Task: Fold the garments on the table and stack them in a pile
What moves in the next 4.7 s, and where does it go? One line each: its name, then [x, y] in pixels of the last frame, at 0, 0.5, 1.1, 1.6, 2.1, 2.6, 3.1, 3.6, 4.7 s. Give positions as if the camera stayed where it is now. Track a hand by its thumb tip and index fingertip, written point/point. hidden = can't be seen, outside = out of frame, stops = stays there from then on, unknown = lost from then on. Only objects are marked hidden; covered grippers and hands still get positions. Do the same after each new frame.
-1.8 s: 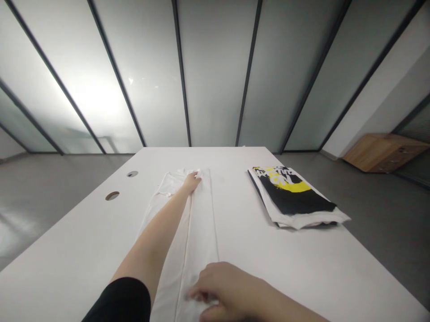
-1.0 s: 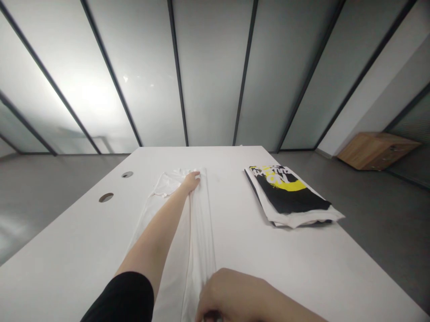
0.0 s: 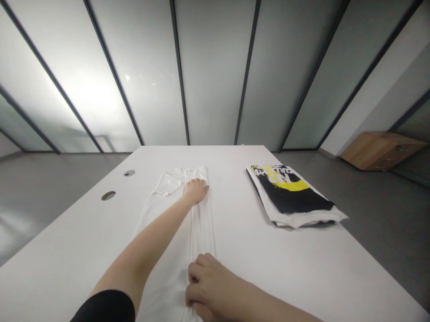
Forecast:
plain white T-shirt: [179, 224] [179, 224] [177, 223] [177, 214] [176, 215] [176, 215] [176, 215] [177, 216] [178, 230]
left hand: [207, 186]/[205, 184] [207, 189]/[205, 180] [204, 189]/[201, 181] [197, 181]/[194, 175] [196, 180]/[193, 176] [194, 180]/[194, 177] [194, 179]/[194, 178] [196, 180]/[196, 181] [220, 225]/[217, 205]
right hand: [192, 312]/[189, 306] [187, 306]/[176, 296] outside/[187, 267] [193, 203]/[190, 195] [191, 269]/[188, 237] [195, 306]/[192, 295] [193, 317]/[201, 303] [200, 278]/[193, 278] [216, 230]/[208, 236]

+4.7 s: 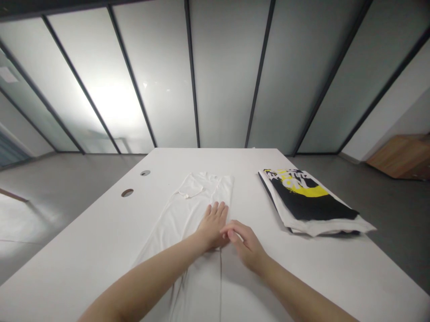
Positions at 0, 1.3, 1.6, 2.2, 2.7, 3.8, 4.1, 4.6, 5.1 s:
plain white T-shirt: [190, 229] [188, 238] [188, 237] [204, 211] [207, 208] [210, 199] [218, 206] [221, 211] [225, 216]
left hand: [231, 228]/[229, 207] [236, 275]/[226, 238] [235, 298]/[228, 251] [224, 257]/[222, 232] [225, 258]/[225, 235] [198, 230]/[198, 230] [208, 245]/[206, 252] [210, 244]/[213, 238] [193, 196]/[191, 192]
right hand: [229, 231]/[220, 236] [218, 200]/[221, 189] [212, 211]/[218, 198] [218, 180]/[219, 176] [214, 188]/[218, 180] [219, 195]/[220, 190] [231, 214]/[230, 205] [235, 236]/[233, 222] [200, 295]/[196, 285]

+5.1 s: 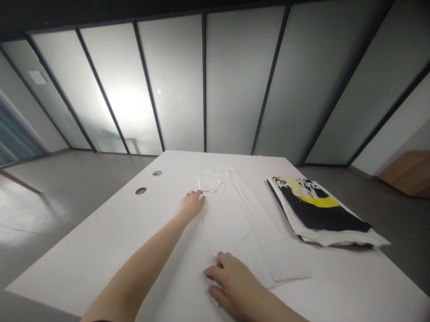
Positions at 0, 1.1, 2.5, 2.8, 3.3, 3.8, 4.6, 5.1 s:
plain white T-shirt: [235, 219] [220, 221] [221, 209] [221, 207] [221, 210] [221, 213] [222, 216] [220, 217]
left hand: [203, 198]/[202, 194] [174, 199]/[172, 201] [169, 204]/[172, 205] [171, 215]/[172, 210] [159, 213]/[165, 211] [163, 209]/[165, 211] [171, 202]/[171, 201] [182, 204]/[182, 207]
right hand: [212, 293]/[208, 283] [248, 300]/[240, 308] [268, 233]/[270, 243] [268, 228]/[273, 236] [277, 253]/[277, 253] [279, 263]/[280, 264] [272, 230]/[272, 234] [264, 228]/[265, 231]

